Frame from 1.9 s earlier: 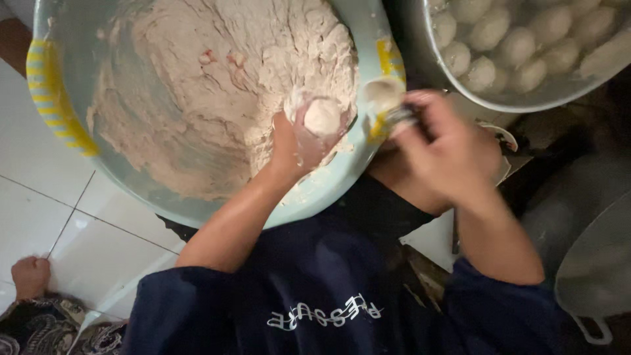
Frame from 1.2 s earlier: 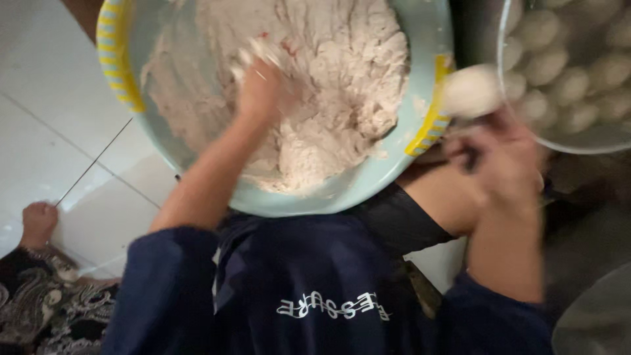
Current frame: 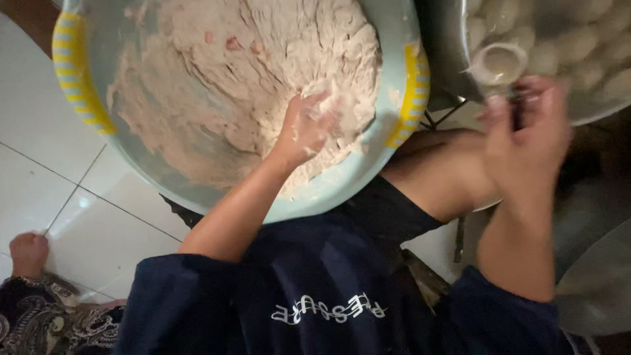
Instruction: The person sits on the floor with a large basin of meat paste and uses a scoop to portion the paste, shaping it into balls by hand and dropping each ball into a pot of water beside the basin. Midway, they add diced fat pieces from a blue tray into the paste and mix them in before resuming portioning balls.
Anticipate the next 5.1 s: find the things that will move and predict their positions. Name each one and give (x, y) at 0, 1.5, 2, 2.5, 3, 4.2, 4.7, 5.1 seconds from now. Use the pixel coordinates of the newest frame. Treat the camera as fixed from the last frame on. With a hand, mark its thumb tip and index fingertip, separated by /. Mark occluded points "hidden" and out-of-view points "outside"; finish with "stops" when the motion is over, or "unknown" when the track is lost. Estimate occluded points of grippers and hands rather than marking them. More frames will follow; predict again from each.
metal scoop with black handle: (503, 75) hidden (407, 111) (365, 147) (522, 33) (369, 127) (426, 101) (508, 31)
meat paste ball: hidden hidden (326, 110) (351, 130) (515, 7) hidden hidden hidden
meat paste ball: hidden hidden hidden hidden hidden (354, 107) (419, 74) outside
left hand: (330, 117)/(325, 102) (297, 71)/(291, 70) (339, 122)/(327, 104) (348, 143)/(332, 128) (283, 74)/(261, 83) (353, 119)/(346, 110) (230, 48)/(201, 51) (250, 142)/(248, 137)
right hand: (489, 102)/(505, 89) (560, 59)/(570, 40) (410, 132)/(416, 107) (363, 151)/(352, 126) (514, 46)/(511, 27) (370, 133)/(364, 107) (432, 109)/(422, 85) (512, 38)/(512, 10)

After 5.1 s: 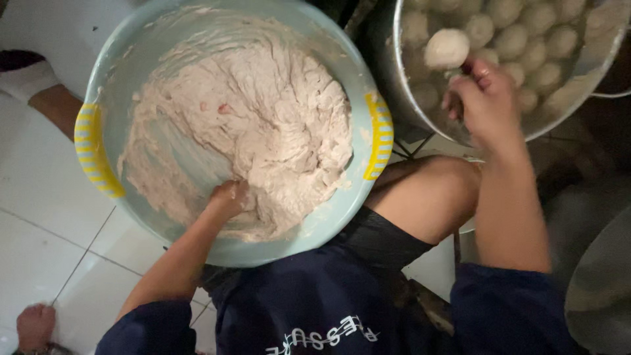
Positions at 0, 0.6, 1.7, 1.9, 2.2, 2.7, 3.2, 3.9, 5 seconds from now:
metal scoop with black handle: (453, 73) (525, 67) (408, 120) (356, 147) (343, 169) (353, 165) (420, 117) (479, 99) (350, 176)
meat paste ball: hidden hidden hidden (314, 152) (326, 155) (337, 148) (318, 148) hidden hidden
left hand: (248, 191)/(246, 186) (265, 133)/(240, 130) (320, 143)/(315, 138) (333, 161)/(307, 140) (329, 167)/(321, 154) (206, 118)/(191, 103) (295, 207)/(279, 206) (327, 173)/(327, 156) (339, 172)/(327, 162)
right hand: (457, 78)/(452, 57) (507, 82)/(509, 68) (414, 142)/(414, 119) (372, 167)/(368, 135) (347, 177)/(337, 141) (355, 171)/(339, 146) (419, 139)/(427, 109) (478, 118)/(488, 100) (354, 183)/(346, 148)

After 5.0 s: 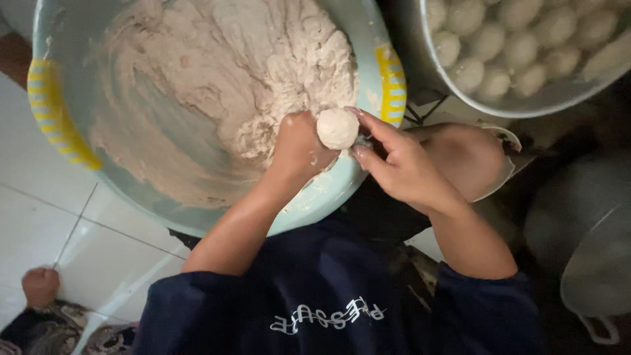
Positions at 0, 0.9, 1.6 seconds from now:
metal scoop with black handle: (353, 146) hidden (359, 113)
left hand: (340, 139)/(327, 128) (258, 107)/(248, 104) (344, 132)/(328, 106)
right hand: (357, 154)/(350, 113) (506, 4)/outside (370, 136)/(369, 90)

